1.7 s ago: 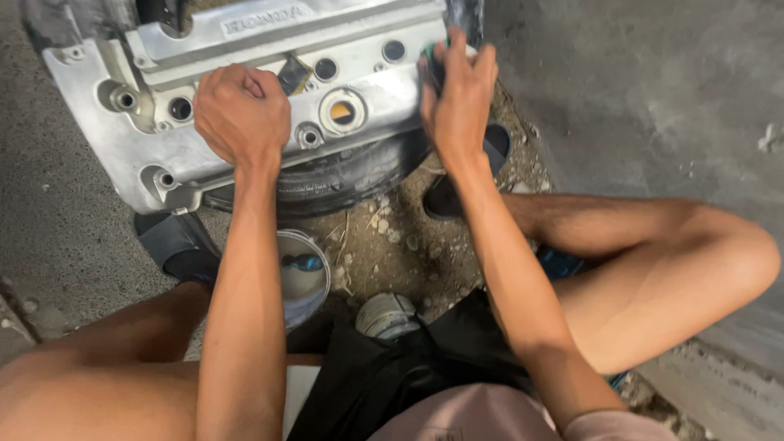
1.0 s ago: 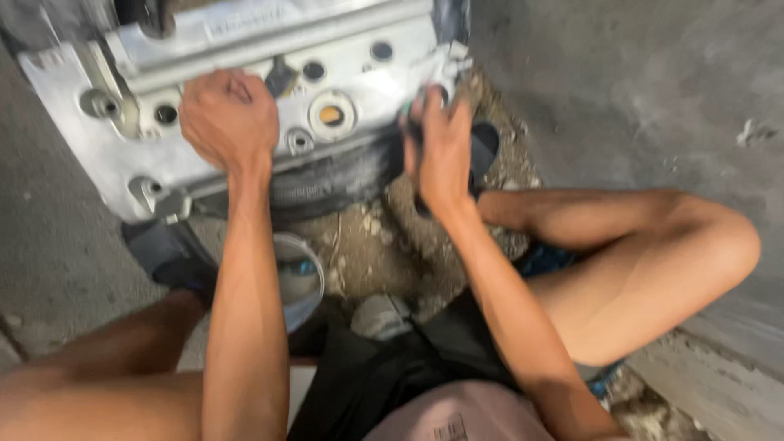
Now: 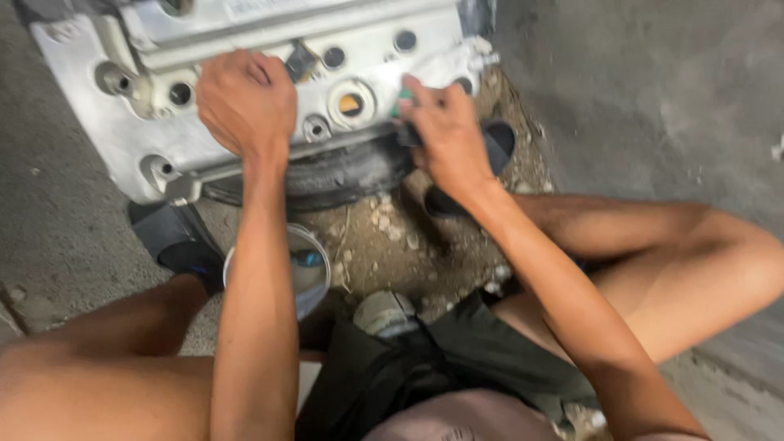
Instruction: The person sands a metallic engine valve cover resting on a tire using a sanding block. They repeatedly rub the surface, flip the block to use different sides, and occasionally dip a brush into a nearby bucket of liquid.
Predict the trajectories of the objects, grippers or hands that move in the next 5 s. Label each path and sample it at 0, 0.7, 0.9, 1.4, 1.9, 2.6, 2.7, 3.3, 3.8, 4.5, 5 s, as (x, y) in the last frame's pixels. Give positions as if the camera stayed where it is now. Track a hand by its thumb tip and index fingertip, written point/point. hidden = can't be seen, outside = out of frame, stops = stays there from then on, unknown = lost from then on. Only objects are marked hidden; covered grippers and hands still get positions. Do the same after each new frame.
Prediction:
silver Honda valve cover: (257, 80) (270, 83) (267, 69) (278, 96) (271, 77) (288, 77) (288, 79) (303, 74) (299, 64) (282, 58) (264, 57)
green sanding block: (403, 103) (390, 69) (385, 106) (385, 79) (430, 44) (291, 82) (209, 114) (219, 101) (178, 105) outside outside
black and yellow sandpaper strip: (405, 130) (390, 97) (388, 130) (389, 109) (435, 73) (303, 121) (226, 153) (236, 138) (201, 143) outside (180, 1)
left hand: (258, 60)/(257, 87) (263, 53)/(260, 79) (266, 56)/(266, 78) (266, 52)/(264, 76) (220, 46)/(220, 73) (133, 71)/(73, 70) (131, 68)/(73, 66) (150, 63)/(112, 47) (153, 65)/(117, 45) (155, 71)/(103, 50) (160, 70)/(101, 46)
right hand: (409, 119)/(404, 77) (393, 113)/(393, 95) (384, 115)/(381, 91) (390, 117)/(388, 93) (418, 63)/(427, 50) (314, 138)/(291, 104) (263, 162)/(229, 130) (260, 149)/(225, 120) (235, 156)/(185, 125) (179, 14)/outside (183, 3)/outside

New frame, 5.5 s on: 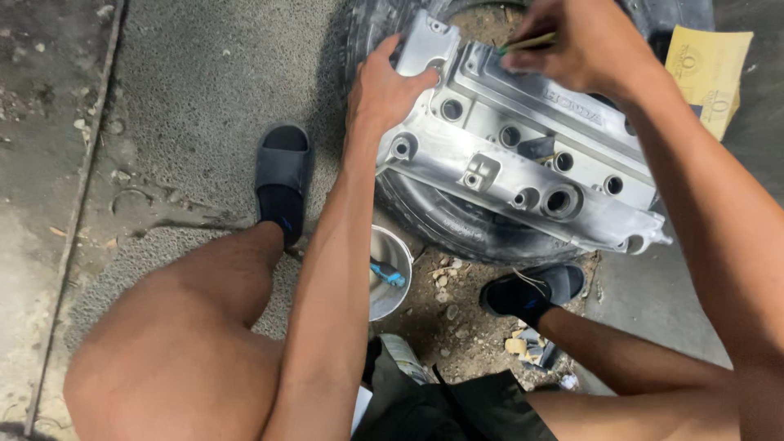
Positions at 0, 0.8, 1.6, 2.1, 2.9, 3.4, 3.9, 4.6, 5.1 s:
silver Honda valve cover: (527, 135) (560, 172) stops
green sanding block: (506, 50) (717, 163) (737, 204) (752, 204) (754, 198) (748, 165) (751, 167) (760, 179) outside
black and yellow sandpaper strip: (529, 44) (708, 188) (745, 212) outside outside (734, 197) (724, 188) (697, 160) (714, 150)
left hand: (432, 79)/(397, 34) (526, 94)/(532, 50) (711, 249)/outside (720, 243)/outside (705, 219)/outside (743, 221)/outside (719, 208)/(734, 153) (706, 157)/(706, 111) (705, 142)/(694, 98)
right hand: (514, 65)/(524, 45) (750, 174)/(705, 154) (724, 203)/(700, 191) (783, 206)/(756, 172) outside (745, 189)/(730, 163) (747, 204)/(738, 159) (753, 204)/(748, 151) (778, 200)/(783, 159)

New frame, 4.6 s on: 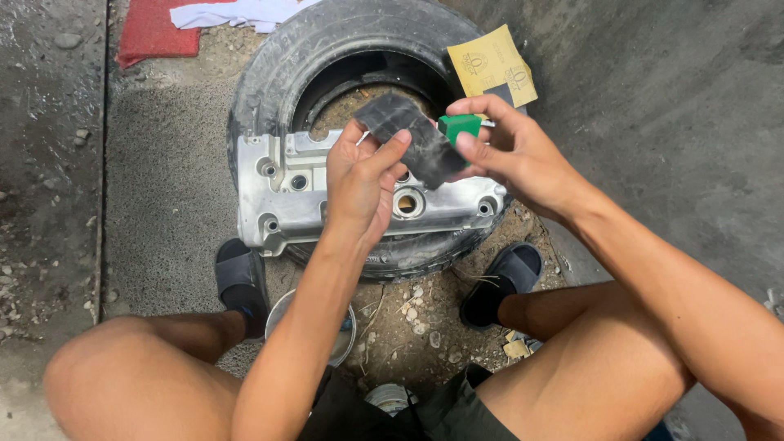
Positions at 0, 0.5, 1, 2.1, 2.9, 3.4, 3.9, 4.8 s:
green sanding block: (461, 127) (471, 122) (476, 116) (465, 138) (467, 148) (478, 128) (479, 126) (522, 104)
black and yellow sandpaper strip: (410, 137) (405, 127) (404, 120) (439, 172) (455, 190) (461, 174) (464, 144) (500, 112)
left hand: (404, 134)/(393, 108) (390, 127)/(377, 106) (354, 109)/(350, 94) (431, 152)/(424, 139) (440, 157)/(436, 146) (444, 148)/(437, 131) (462, 161)/(447, 124) (447, 179)/(437, 150)
right hand: (459, 145)/(449, 114) (457, 136)/(454, 111) (465, 132)/(457, 104) (452, 168)/(449, 127) (470, 176)/(444, 149) (465, 157)/(459, 113) (466, 147)/(470, 92) (506, 119)/(517, 89)

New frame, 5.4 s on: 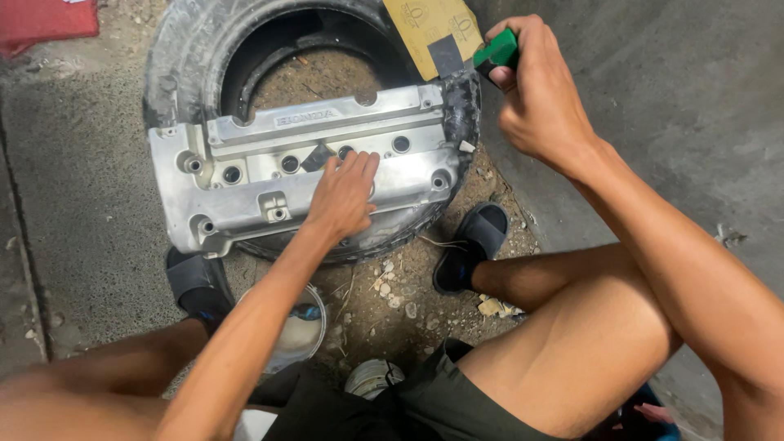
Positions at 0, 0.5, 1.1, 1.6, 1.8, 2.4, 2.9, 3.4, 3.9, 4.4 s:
silver Honda valve cover: (304, 165) (267, 182) (255, 173) (254, 178) (257, 189) (260, 204) (257, 208) stops
green sanding block: (497, 51) (457, 98) (426, 151) hidden hidden hidden hidden hidden hidden hidden
black and yellow sandpaper strip: (485, 71) (448, 111) (417, 204) hidden hidden hidden hidden hidden hidden hidden
left hand: (369, 215)/(372, 163) (303, 263)/(334, 204) (372, 198)/(362, 136) (388, 193)/(377, 149) (387, 198)/(377, 156) (384, 191)/(373, 147) (381, 186)/(374, 147) (387, 187)/(374, 147) (380, 186)/(373, 150) (395, 192)/(374, 147)
right hand: (505, 74)/(501, 44) (474, 117)/(458, 93) (423, 159)/(433, 135) (414, 173)/(431, 135) (413, 178)/(427, 139) (406, 164)/(414, 127) (407, 166)/(416, 130) (405, 162)/(411, 126) (405, 167)/(407, 128) (412, 170)/(415, 132)

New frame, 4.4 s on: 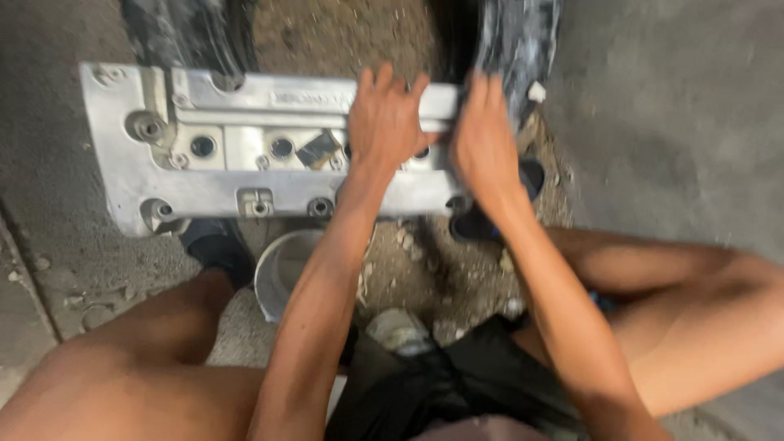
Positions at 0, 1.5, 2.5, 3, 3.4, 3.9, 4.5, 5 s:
green sanding block: hidden (463, 108) (474, 125) (469, 72) (476, 104) (470, 69) (469, 73) (481, 91)
black and yellow sandpaper strip: hidden (462, 126) (467, 143) (471, 131) (473, 121) hidden hidden (476, 110)
right hand: (466, 111)/(478, 63) (465, 112)/(477, 78) (475, 134)/(490, 110) (463, 95)/(477, 75) (470, 106)/(481, 81) (468, 101)/(481, 81) (467, 94)/(477, 67) (472, 101)/(485, 80)

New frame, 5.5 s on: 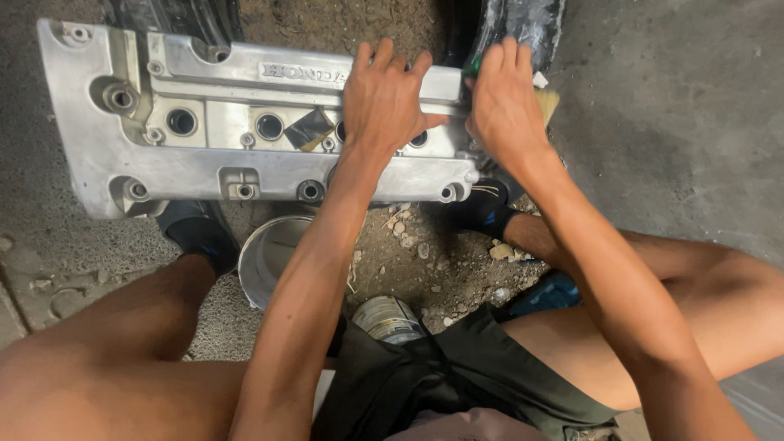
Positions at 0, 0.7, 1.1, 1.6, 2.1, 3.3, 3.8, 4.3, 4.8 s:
green sanding block: (474, 66) (474, 65) (468, 78) (468, 84) (476, 83) (469, 89) (469, 68) (467, 73) (465, 74)
black and yellow sandpaper strip: (544, 105) (545, 68) (542, 86) (542, 88) (553, 86) (555, 100) (547, 74) stops
right hand: (474, 89)/(486, 65) (488, 94)/(485, 67) (481, 101)/(476, 66) (483, 99)/(478, 66) (491, 102)/(488, 66) (488, 109)/(481, 65) (485, 100)/(479, 61) (479, 100)/(474, 58) (476, 99)/(470, 66)

